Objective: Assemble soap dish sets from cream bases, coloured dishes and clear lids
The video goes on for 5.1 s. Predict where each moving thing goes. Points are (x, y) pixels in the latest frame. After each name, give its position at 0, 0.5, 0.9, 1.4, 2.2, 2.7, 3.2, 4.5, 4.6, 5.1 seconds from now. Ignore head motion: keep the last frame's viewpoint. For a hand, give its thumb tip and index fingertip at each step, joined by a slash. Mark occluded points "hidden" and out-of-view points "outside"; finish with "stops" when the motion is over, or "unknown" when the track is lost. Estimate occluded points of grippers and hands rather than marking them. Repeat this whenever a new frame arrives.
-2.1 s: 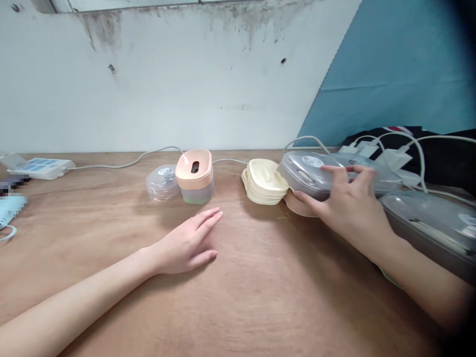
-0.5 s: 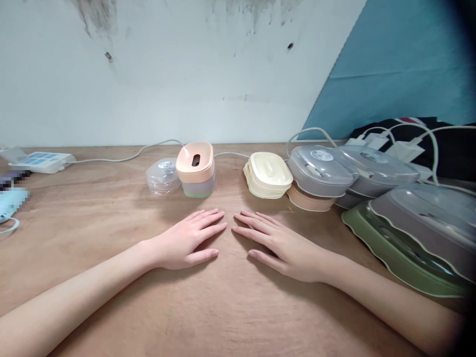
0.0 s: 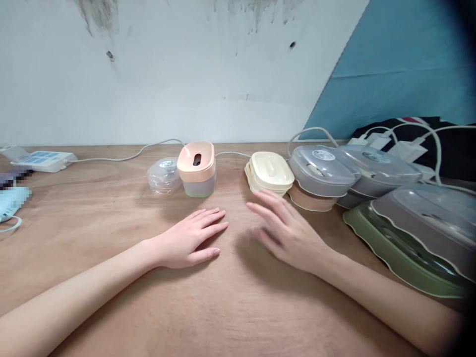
cream soap dish base: (271, 169) (269, 170) (252, 179) (230, 232) (231, 233) (231, 233) (231, 233) (230, 232) (231, 232) (236, 240)
pink slotted soap dish: (196, 162) (196, 162) (196, 162) (196, 162) (196, 162) (196, 162) (196, 162) (199, 154) (200, 149) (226, 209)
left hand: (218, 251)/(229, 225) (218, 251)/(229, 225) (211, 229)/(218, 194) (218, 256)/(230, 211) (217, 258)/(226, 211) (216, 258)/(229, 216) (216, 258)/(229, 217) (205, 168)/(201, 159) (205, 167)/(204, 159) (205, 238)/(219, 221)
right hand: (258, 228)/(245, 206) (266, 188)/(254, 179) (268, 214)/(254, 197) (254, 251)/(239, 214) (254, 257)/(238, 213) (254, 256)/(238, 213) (254, 257)/(237, 214) (255, 258)/(238, 217) (255, 258)/(238, 216) (255, 258)/(241, 199)

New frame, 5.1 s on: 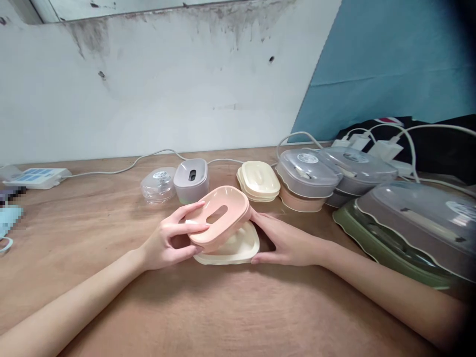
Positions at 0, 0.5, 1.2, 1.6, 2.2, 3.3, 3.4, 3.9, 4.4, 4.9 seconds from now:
cream soap dish base: (230, 247) (234, 251) (225, 234) stops
pink slotted soap dish: (218, 216) (221, 228) (227, 234) stops
clear lid with sticker: (158, 180) (158, 180) (158, 180) (158, 180) (158, 180) (184, 188) (203, 215) (223, 226) stops
left hand: (200, 247)/(212, 229) (200, 256)/(215, 241) (205, 263)/(222, 224) (206, 262)/(222, 223) (179, 213)/(171, 180) (181, 225)/(171, 188) (196, 244)/(197, 208) (205, 256)/(219, 230) (207, 261)/(218, 231) (204, 256)/(221, 231)
right hand: (250, 264)/(233, 205) (250, 259)/(237, 202) (251, 256)/(235, 208) (251, 257)/(236, 210) (251, 256)/(234, 213) (252, 254)/(241, 199) (252, 255)/(242, 197) (251, 256)/(241, 198) (252, 259)/(240, 210) (253, 257)/(246, 220)

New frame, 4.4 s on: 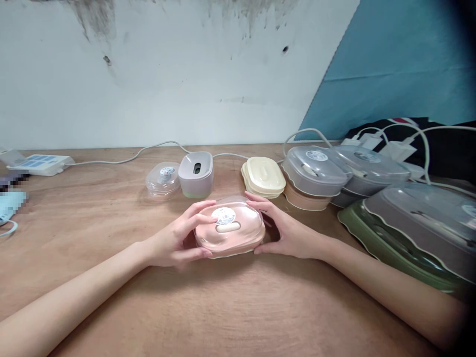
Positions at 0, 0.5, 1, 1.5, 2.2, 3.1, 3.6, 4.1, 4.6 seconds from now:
cream soap dish base: (228, 228) (228, 228) (229, 228) (229, 228) (307, 246) (333, 236) stops
pink slotted soap dish: (230, 231) (230, 231) (231, 231) (230, 231) (303, 246) (341, 242) stops
clear lid with sticker: (229, 221) (230, 222) (231, 223) (230, 222) (309, 237) (346, 231) stops
left hand: (210, 253)/(222, 224) (207, 248)/(225, 224) (211, 252)/(225, 225) (210, 251)/(225, 227) (218, 263)/(231, 224) (217, 260)/(225, 226) (215, 256)/(221, 222) stops
right hand: (254, 254)/(244, 204) (255, 252)/(250, 215) (255, 243)/(254, 218) (255, 248)/(256, 219) (302, 265)/(295, 230) (240, 255)/(226, 229) (232, 244)/(219, 222) (231, 245)/(218, 222) (244, 231)/(244, 223)

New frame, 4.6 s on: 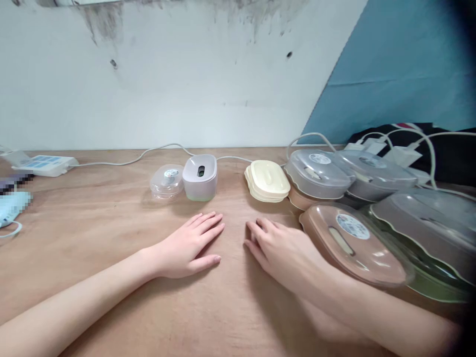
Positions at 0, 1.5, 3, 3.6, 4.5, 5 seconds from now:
cream soap dish base: (269, 178) (239, 229) (236, 230) (237, 230) (236, 230) (242, 233)
grey-purple slotted soap dish: (200, 173) (200, 173) (202, 173) (203, 173) (206, 165) (216, 207)
left hand: (220, 259)/(226, 226) (219, 251)/(219, 210) (210, 183)/(202, 171) (210, 189)/(202, 180) (212, 190)/(200, 181) (206, 239)/(208, 220)
right hand: (250, 235)/(249, 227) (265, 250)/(252, 217) (253, 252)/(246, 219) (253, 251)/(246, 219) (253, 251)/(249, 214) (254, 251)/(253, 209)

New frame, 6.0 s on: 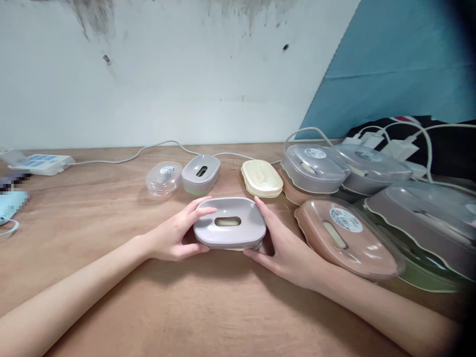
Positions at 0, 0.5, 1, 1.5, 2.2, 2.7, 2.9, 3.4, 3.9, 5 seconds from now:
grey-purple slotted soap dish: (229, 223) (231, 227) (231, 227) (231, 226) (231, 227) (230, 228) (230, 228) (230, 231) stops
clear lid with sticker: (164, 176) (164, 176) (164, 176) (168, 175) (195, 187) (204, 194) (204, 194) (228, 221) stops
left hand: (205, 246)/(222, 211) (209, 249)/(222, 218) (179, 192)/(174, 165) (180, 190)/(170, 172) (194, 215)/(185, 178) (202, 222)/(200, 185) (202, 222)/(201, 186) (209, 251)/(225, 215) (220, 259)/(232, 216) (217, 256)/(233, 220)
right hand: (248, 246)/(253, 195) (245, 249)/(244, 204) (244, 249)/(245, 204) (244, 249)/(245, 204) (245, 249)/(249, 202) (245, 249)/(249, 204) (245, 249)/(248, 204) (244, 249)/(254, 195) (244, 249)/(250, 199) (246, 250)/(246, 209)

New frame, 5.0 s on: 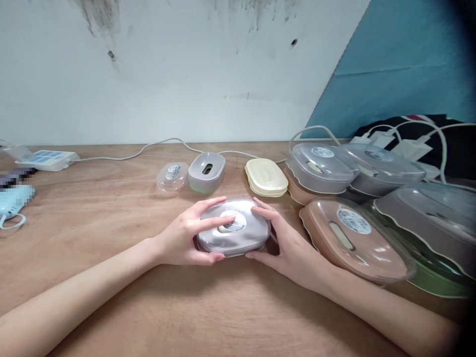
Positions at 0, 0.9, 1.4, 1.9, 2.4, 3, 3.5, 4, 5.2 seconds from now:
cream soap dish base: (229, 229) (237, 221) (248, 230) hidden hidden hidden hidden hidden hidden
grey-purple slotted soap dish: (233, 232) (239, 226) (250, 238) (259, 242) (274, 233) (272, 204) (264, 187) (271, 187) (271, 187)
clear lid with sticker: (234, 223) (240, 217) (252, 226) (263, 231) (277, 221) (276, 193) (267, 178) (271, 177) (271, 177)
stack of cream bases: (266, 178) (266, 178) (266, 178) (263, 175) (244, 176) (231, 170) stops
left hand: (221, 255)/(237, 218) (218, 237)/(223, 199) (234, 201)/(251, 190) (256, 198)/(261, 190) (238, 192)/(236, 192) (224, 212)/(234, 200) (220, 223)/(227, 212) (224, 250)/(231, 216) (223, 247)/(231, 217)
right hand: (249, 249)/(250, 208) (252, 246)/(257, 208) (257, 259)/(258, 219) (270, 266)/(273, 224) (267, 251)/(292, 227) (269, 219)/(289, 205) (282, 198)/(273, 182) (235, 252)/(227, 221) (236, 250)/(227, 220)

